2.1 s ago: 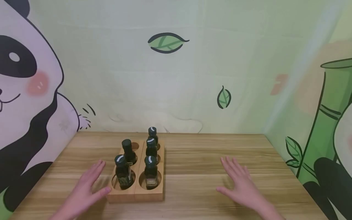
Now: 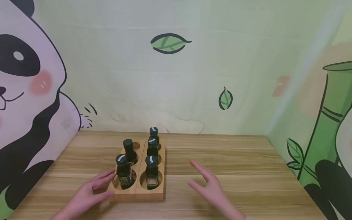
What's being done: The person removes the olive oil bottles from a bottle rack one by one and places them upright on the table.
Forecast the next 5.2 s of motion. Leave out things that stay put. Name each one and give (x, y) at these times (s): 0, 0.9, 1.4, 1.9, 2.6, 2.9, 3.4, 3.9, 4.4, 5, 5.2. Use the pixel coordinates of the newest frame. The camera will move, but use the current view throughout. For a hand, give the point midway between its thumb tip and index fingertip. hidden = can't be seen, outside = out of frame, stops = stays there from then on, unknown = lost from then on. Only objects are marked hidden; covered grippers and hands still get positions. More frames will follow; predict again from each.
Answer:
small dark olive oil bottle: (152, 173) (152, 173) (152, 173) (152, 173) (152, 173) (152, 173) (163, 160) (183, 154) (190, 150) (188, 147) (188, 146)
right hand: (186, 166) (169, 160) (160, 160) (152, 157) (149, 157) (150, 155) (164, 143) (181, 139) (188, 135) (186, 132) (186, 131)

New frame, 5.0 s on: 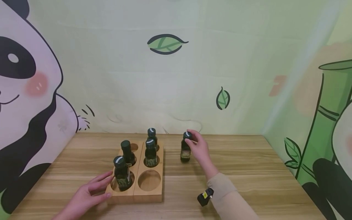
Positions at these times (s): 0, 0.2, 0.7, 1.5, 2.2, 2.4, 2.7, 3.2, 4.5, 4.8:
right hand: (184, 133) (184, 131) (185, 130) (187, 131) (189, 140) (188, 142) (185, 145) (175, 147) (152, 141) (150, 140)

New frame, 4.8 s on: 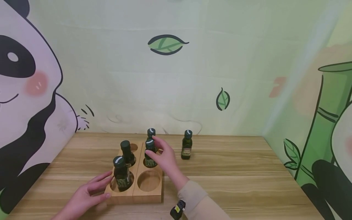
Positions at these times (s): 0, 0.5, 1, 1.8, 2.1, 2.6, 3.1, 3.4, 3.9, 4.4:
small dark olive oil bottle: (150, 154) (150, 154) (151, 154) (160, 148) (171, 149) (189, 154) (200, 151) (201, 149) (201, 147) (201, 146)
right hand: (150, 140) (148, 140) (150, 139) (161, 133) (170, 135) (187, 139) (198, 136) (199, 134) stops

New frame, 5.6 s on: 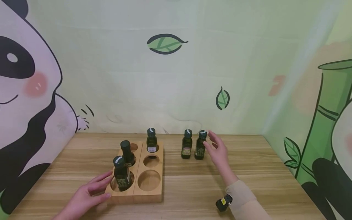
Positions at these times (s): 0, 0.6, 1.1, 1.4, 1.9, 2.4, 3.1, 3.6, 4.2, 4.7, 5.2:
right hand: (202, 134) (201, 138) (191, 141) (182, 143) (169, 143) (160, 140) (156, 134) (152, 130) stops

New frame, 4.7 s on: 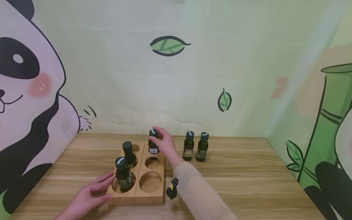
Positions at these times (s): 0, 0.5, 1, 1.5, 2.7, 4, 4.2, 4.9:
small dark olive oil bottle with white sticker: (153, 142) (154, 142) (157, 137) (167, 141) (198, 157) (220, 151) (219, 150) (218, 148)
right hand: (151, 130) (152, 130) (157, 124) (167, 126) (196, 140) (216, 136) (216, 135) (214, 134)

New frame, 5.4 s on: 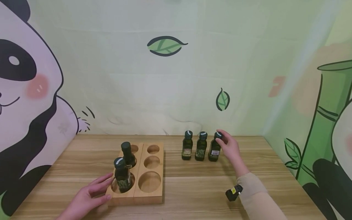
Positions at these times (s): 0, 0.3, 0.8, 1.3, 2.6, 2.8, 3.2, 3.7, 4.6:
right hand: (212, 132) (212, 132) (215, 134) (218, 137) (189, 146) (184, 147) (170, 151) (155, 154) (128, 157)

